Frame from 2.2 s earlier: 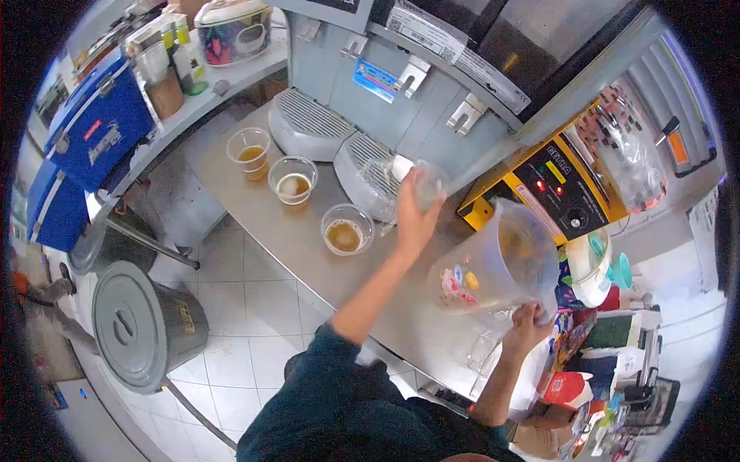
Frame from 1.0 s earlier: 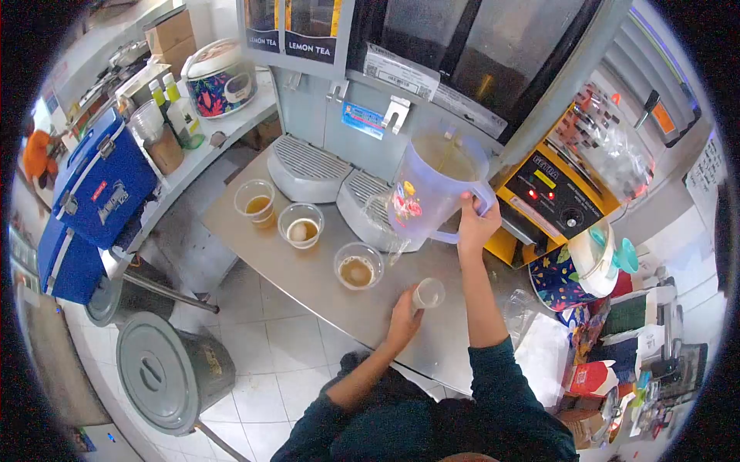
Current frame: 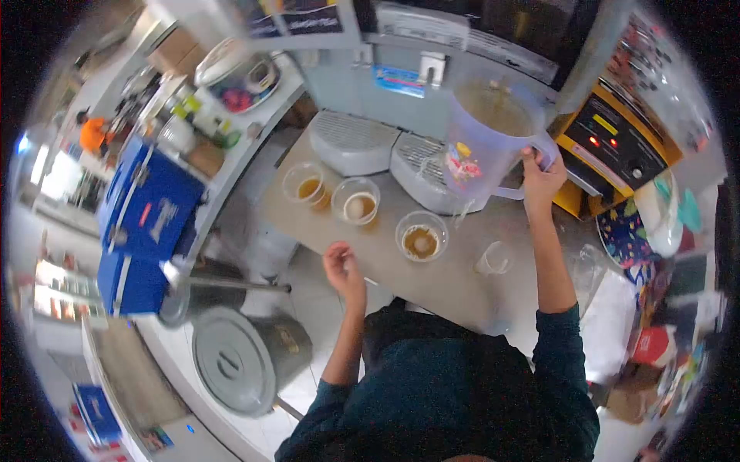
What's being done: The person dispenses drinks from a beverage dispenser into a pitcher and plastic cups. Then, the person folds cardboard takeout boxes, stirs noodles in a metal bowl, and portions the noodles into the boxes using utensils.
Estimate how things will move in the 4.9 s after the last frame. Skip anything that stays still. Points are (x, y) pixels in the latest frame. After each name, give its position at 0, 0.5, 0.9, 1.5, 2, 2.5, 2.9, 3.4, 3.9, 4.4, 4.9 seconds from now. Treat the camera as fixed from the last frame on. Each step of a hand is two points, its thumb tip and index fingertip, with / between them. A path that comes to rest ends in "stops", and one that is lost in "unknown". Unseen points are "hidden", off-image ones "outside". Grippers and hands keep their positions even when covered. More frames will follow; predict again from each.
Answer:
translucent plastic pitcher with flower print: (488, 141) (485, 137) (486, 136) (494, 137) (505, 146) (506, 143) (503, 140) (500, 140) (512, 158) (511, 150) (488, 128)
left hand: (350, 253)/(341, 247) (312, 233)/(292, 233) (302, 224)/(283, 226) (307, 221)/(286, 219) (307, 220)/(290, 216) (307, 219)/(292, 216) (306, 222)/(293, 218) (305, 221)/(292, 219) (307, 224)/(292, 220) (301, 222)/(289, 221) (389, 104)/(406, 91)
right hand: (521, 146)/(532, 142) (525, 146)/(535, 148) (526, 146)/(536, 154) (533, 150)/(538, 161) (536, 162)/(550, 149) (537, 158)/(551, 149) (533, 153)/(545, 147) (531, 153)/(545, 146) (555, 169)/(567, 167) (549, 170)/(560, 176) (522, 147)/(535, 145)

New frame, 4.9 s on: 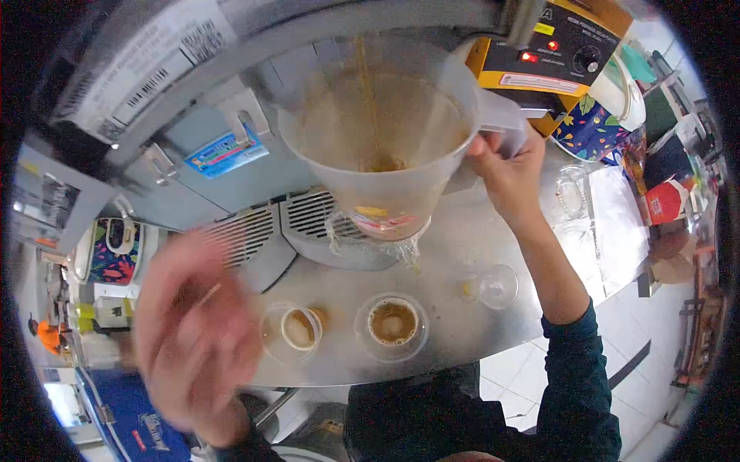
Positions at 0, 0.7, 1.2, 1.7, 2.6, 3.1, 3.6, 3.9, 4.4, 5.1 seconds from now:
translucent plastic pitcher with flower print: (382, 144) (399, 172) (401, 172) (408, 178) (393, 171) (392, 178) (393, 179) (420, 177) (377, 152) (405, 139)
left hand: (172, 329)/(192, 232) (475, 96)/(447, 65) (454, 62)/(451, 58) (471, 70)/(479, 80) (439, 118)/(432, 57) (415, 108)/(417, 38) (419, 102)/(443, 50) (407, 131)/(449, 45) (253, 414)/(242, 394) (264, 372)/(257, 370)
right hand: (458, 143)/(469, 120) (455, 140)/(465, 116) (453, 141)/(465, 115) (457, 143)/(465, 113) (451, 138)/(460, 110) (453, 139)/(462, 115) (452, 140)/(461, 121) (455, 141)/(462, 118) (457, 135)/(462, 123) (468, 137)/(473, 104)

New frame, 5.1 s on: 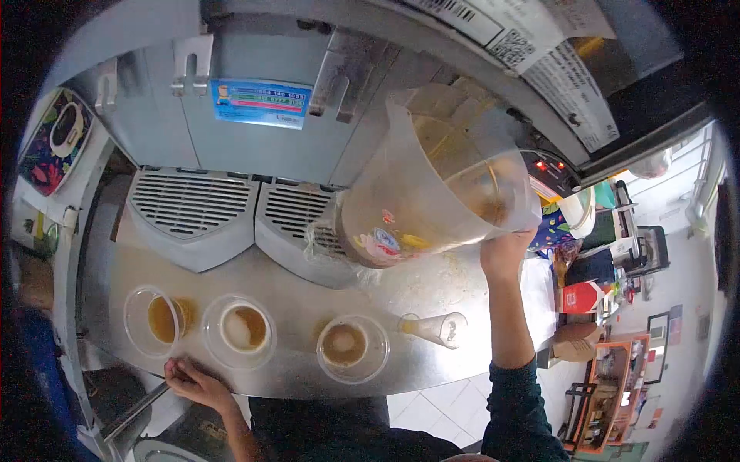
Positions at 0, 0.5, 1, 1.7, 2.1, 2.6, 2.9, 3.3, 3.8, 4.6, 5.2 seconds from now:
translucent plastic pitcher with flower print: (434, 185) (437, 188) (446, 190) (462, 188) (455, 186) (449, 189) (449, 188) (446, 189) (444, 191) (428, 190) (435, 192)
left hand: (180, 364)/(170, 360) (180, 362)/(173, 360) (192, 362)/(177, 357) (193, 356)/(183, 354) (192, 363)/(183, 358) (198, 365)/(181, 359) (199, 366)/(181, 360) (190, 370)/(175, 364) (185, 370)/(176, 362) (185, 363)/(182, 363) (188, 364)/(181, 362)
right hand: (488, 208)/(502, 186) (492, 206)/(499, 192) (490, 206)/(504, 191) (485, 214)/(500, 199) (488, 214)/(504, 199) (486, 212)/(503, 195) (487, 211)/(504, 194) (487, 209)/(506, 192) (488, 199)/(507, 181) (492, 203)/(508, 187) (498, 209)/(518, 190)

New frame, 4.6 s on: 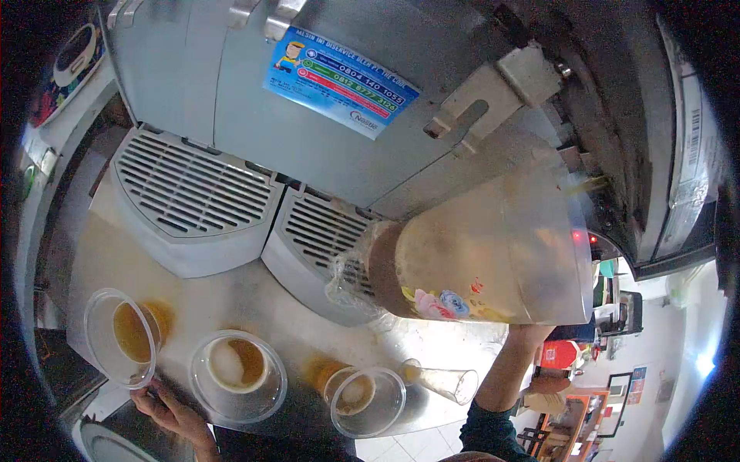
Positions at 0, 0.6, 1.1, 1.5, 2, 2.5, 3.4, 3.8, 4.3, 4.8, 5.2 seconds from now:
translucent plastic pitcher with flower print: (491, 248) (488, 247) (480, 242) (483, 238) (474, 235) (468, 238) (488, 243) stops
left hand: (153, 382)/(149, 379) (156, 385)/(148, 380) (154, 387)/(143, 380) (154, 387)/(144, 382) (153, 387)/(146, 380) (154, 388)/(138, 379) (136, 381)/(115, 377) (167, 371)/(97, 363) (168, 363)/(88, 312) (208, 399)/(120, 409) outside
right hand: (543, 273)/(564, 261) (543, 277)/(563, 262) (543, 271)/(560, 251) (548, 277)/(559, 252) (540, 272)/(546, 268) (547, 285)/(547, 281) (532, 327)/(597, 278) (534, 393)/(573, 356) (342, 432)/(423, 381) outside outside

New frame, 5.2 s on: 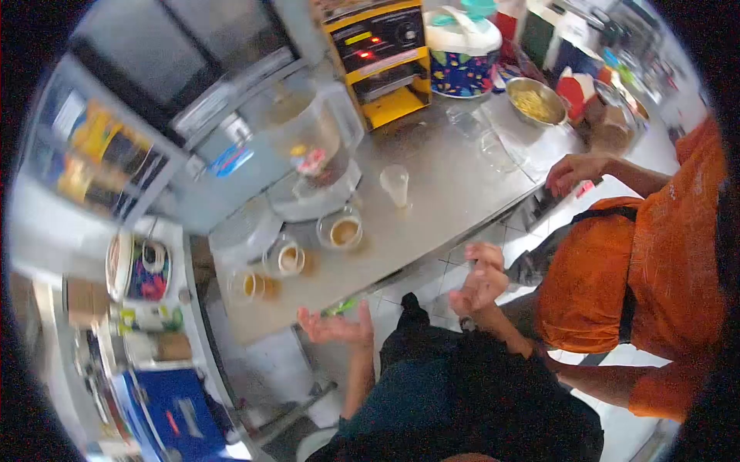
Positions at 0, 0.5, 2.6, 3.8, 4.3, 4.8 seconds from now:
metal bowl of noodles: (536, 102) hidden (566, 77) (641, 96) stops
left hand: (362, 302)/(314, 318) (460, 415)/(430, 425) (592, 107)/(581, 98) (649, 105)/(646, 112) (675, 156)/(669, 149) (585, 107)/(571, 106)
right hand: (446, 292)/(477, 270) (482, 434)/(490, 436) (678, 172)/(680, 169) (694, 172)/(694, 172) (674, 138)/(679, 144) (647, 133)/(643, 123)

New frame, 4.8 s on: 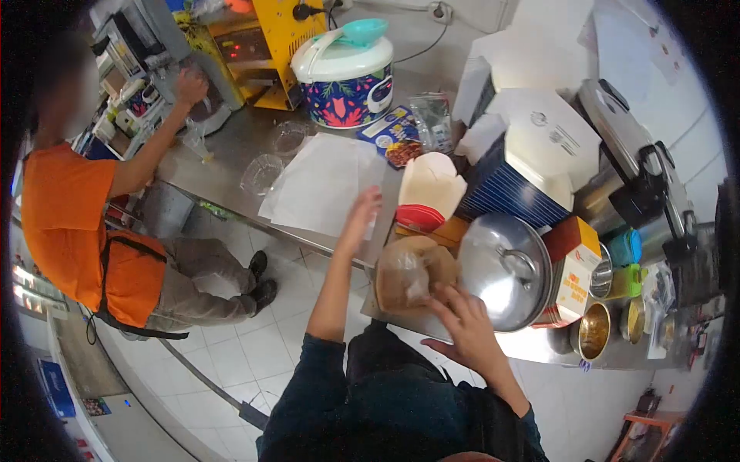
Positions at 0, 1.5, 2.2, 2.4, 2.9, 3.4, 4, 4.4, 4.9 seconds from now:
red and white takeout carton: (429, 193) (447, 230) (449, 214) (450, 201) (458, 199) (458, 199) hidden hidden hidden
flat yellow cardboard takeout boxes: (449, 232) (426, 185) (372, 104) (389, 103) (646, 414) (614, 443) (665, 389) (680, 372) hidden
left hand: (371, 198)/(377, 190) (418, 193)/(415, 183) (315, 120)/(308, 114) (299, 147)/(290, 140) (559, 439)/(579, 429) (591, 432)/(607, 407) (654, 381)/(650, 377) (662, 372)/(662, 357) (678, 372)/(679, 368)
right hand: (438, 333)/(441, 311) (457, 254)/(455, 251) (454, 241)/(451, 235) (451, 223)/(458, 193) (589, 394)/(592, 346) (596, 439)/(607, 456) (640, 421)/(640, 408) (658, 393)/(656, 383) (677, 385)/(678, 378)

